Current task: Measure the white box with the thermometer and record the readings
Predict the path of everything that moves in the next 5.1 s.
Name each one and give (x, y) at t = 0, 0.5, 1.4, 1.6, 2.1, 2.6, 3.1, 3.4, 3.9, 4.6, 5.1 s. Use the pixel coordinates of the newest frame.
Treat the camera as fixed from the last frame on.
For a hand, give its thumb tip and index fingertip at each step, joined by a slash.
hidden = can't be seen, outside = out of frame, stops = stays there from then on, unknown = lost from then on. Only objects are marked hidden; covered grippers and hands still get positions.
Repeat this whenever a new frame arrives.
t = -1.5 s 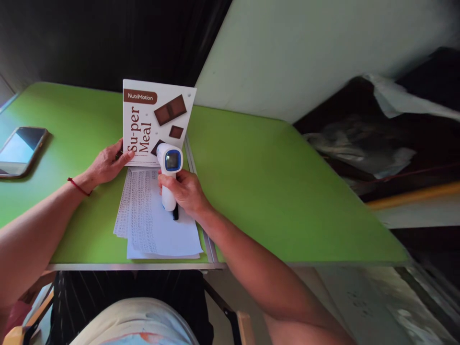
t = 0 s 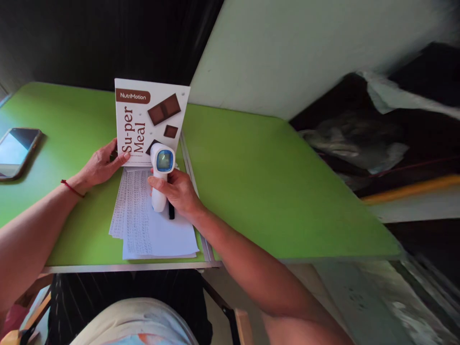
white Super Meal box: (150, 122) (150, 122) (142, 122) stops
white and blue infrared thermometer: (161, 174) (160, 176) (196, 157) (196, 169) (196, 169) (197, 175) stops
black pen: (171, 203) (171, 203) (171, 203) (171, 203) (171, 203) (173, 184) (187, 176) (184, 179) stops
right hand: (143, 178)/(153, 180) (144, 178)/(157, 182) (180, 167)/(187, 164) (182, 175)/(193, 172) (189, 177)/(190, 169) (170, 176)/(162, 166) (163, 172)/(160, 175) (158, 181)/(159, 181) stops

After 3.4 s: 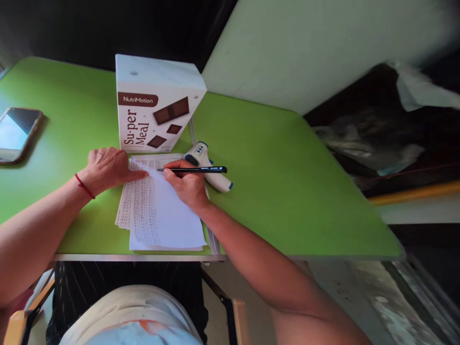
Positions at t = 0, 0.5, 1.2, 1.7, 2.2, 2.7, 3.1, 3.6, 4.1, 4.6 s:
black pen: (193, 170) (190, 170) (190, 169) (192, 169) (191, 169) (193, 168) (192, 168) (193, 167) (194, 167) (186, 181)
right hand: (163, 171)/(164, 171) (161, 171)/(161, 172) (162, 171)/(162, 172) (162, 171)/(163, 173) (163, 170)/(163, 172) (164, 170)/(165, 172) (164, 170)/(164, 172) (164, 169)/(164, 172) (166, 170)/(165, 172) (178, 166)/(166, 168)

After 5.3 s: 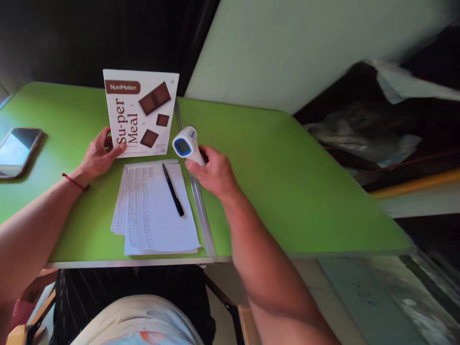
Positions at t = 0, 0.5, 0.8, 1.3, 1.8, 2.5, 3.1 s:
white Super Meal box: (140, 113) (147, 118) stops
white and blue infrared thermometer: (192, 149) (162, 168) (161, 171) stops
left hand: (130, 145)/(121, 134) (134, 150)/(131, 149) (136, 153)/(131, 150) (136, 153)/(130, 150) (136, 154)/(131, 149) (137, 156)/(130, 149) (137, 156)/(131, 145)
right hand: (181, 162)/(187, 162) (151, 165)/(156, 174) (150, 167)/(154, 176) (152, 166)/(154, 177) (150, 169)/(158, 181) stops

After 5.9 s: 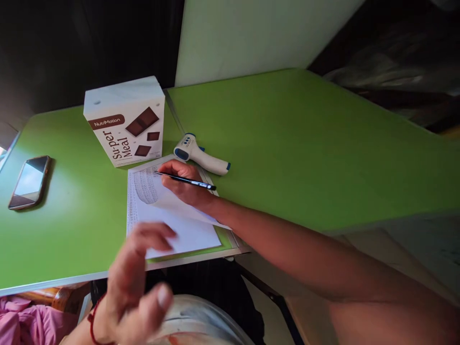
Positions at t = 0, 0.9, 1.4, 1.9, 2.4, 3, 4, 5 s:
black pen: (185, 180) (191, 171) (190, 172) (190, 172) (191, 171) (192, 171) (189, 173) (195, 178)
left hand: (168, 269)/(156, 211) (204, 256)/(173, 216) (202, 255)/(174, 214) (202, 255)/(173, 213) (202, 255)/(174, 214) (201, 254)/(173, 214) (199, 254)/(173, 214) (210, 262)/(178, 216)
right hand: (159, 179)/(159, 176) (163, 177)/(169, 181) (163, 177)/(170, 181) (164, 177)/(171, 181) (165, 176)/(172, 179) (165, 176)/(172, 180) (164, 178)/(171, 182) (164, 181)/(173, 184)

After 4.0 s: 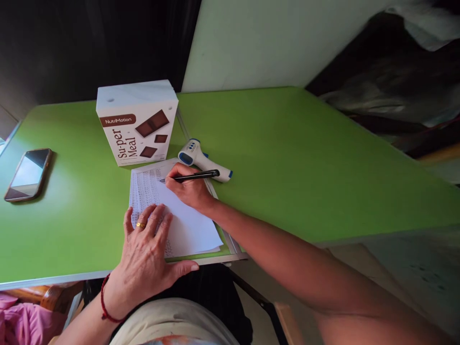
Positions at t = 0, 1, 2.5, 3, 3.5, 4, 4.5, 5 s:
left hand: (196, 256)/(171, 216) (207, 265)/(176, 218) (200, 258)/(174, 217) stops

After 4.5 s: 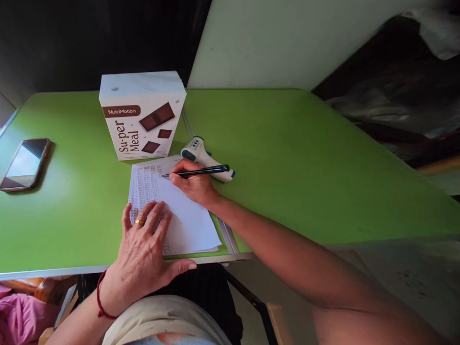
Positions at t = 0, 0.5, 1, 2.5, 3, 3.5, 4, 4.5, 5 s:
left hand: (195, 255)/(172, 215) (195, 255)/(171, 215) (195, 256)/(171, 215) (195, 255)/(171, 215) (184, 243)/(172, 216) (169, 232)/(179, 223) (142, 231)/(159, 244) (151, 231)/(147, 262) (148, 227)/(151, 253)
right hand: (169, 175)/(174, 179) (168, 175)/(173, 179) (169, 173)/(174, 174) (166, 174)/(170, 177) (168, 166)/(173, 178) (169, 164)/(171, 177) (166, 176)/(166, 174) stops

